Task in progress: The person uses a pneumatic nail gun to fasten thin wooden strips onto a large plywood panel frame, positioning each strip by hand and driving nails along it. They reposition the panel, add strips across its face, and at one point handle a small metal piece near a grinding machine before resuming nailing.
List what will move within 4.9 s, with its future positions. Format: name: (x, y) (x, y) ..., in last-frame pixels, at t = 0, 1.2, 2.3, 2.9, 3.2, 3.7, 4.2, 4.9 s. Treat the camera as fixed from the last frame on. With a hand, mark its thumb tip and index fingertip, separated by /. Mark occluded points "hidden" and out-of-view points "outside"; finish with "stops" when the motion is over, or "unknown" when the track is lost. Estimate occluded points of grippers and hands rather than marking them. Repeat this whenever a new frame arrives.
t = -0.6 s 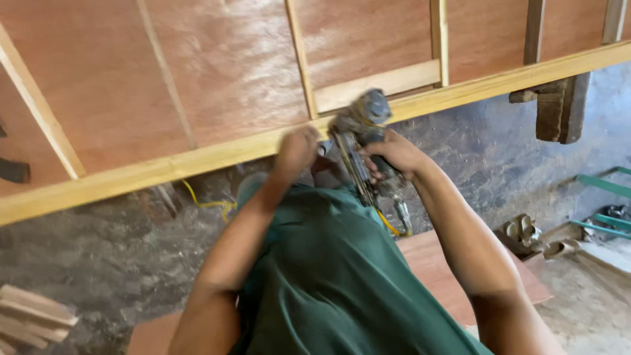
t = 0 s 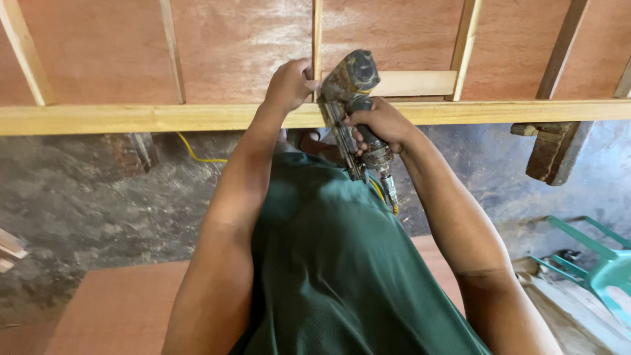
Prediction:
pneumatic nail gun: (357, 110) (355, 110) (488, 131) (483, 113) (487, 112) (486, 111) (489, 115) (460, 117)
left hand: (321, 85)/(310, 78) (328, 88)/(315, 85) (444, 70)/(431, 50) (444, 75)/(432, 45) (445, 75)/(432, 44) (446, 75)/(434, 46) (437, 136)/(428, 137) (433, 141)/(430, 147)
right hand: (346, 121)/(349, 125) (348, 120)/(352, 120) (482, 139)/(480, 141) (475, 122)/(476, 129) (478, 121)/(480, 130) (480, 121)/(478, 127) (498, 120)/(485, 124) (477, 114)/(463, 120)

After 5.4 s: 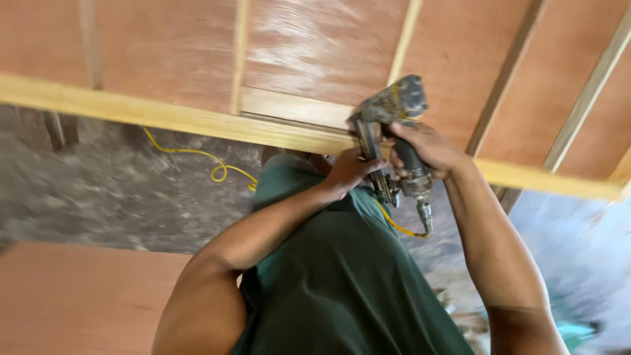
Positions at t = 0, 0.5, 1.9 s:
pneumatic nail gun: (392, 133) (247, 75) (396, 152)
left hand: (382, 162)/(383, 160) (289, 97)/(294, 90) (366, 173)/(362, 171)
right hand: (392, 126)/(383, 141) (198, 80)/(238, 92) (398, 160)/(393, 163)

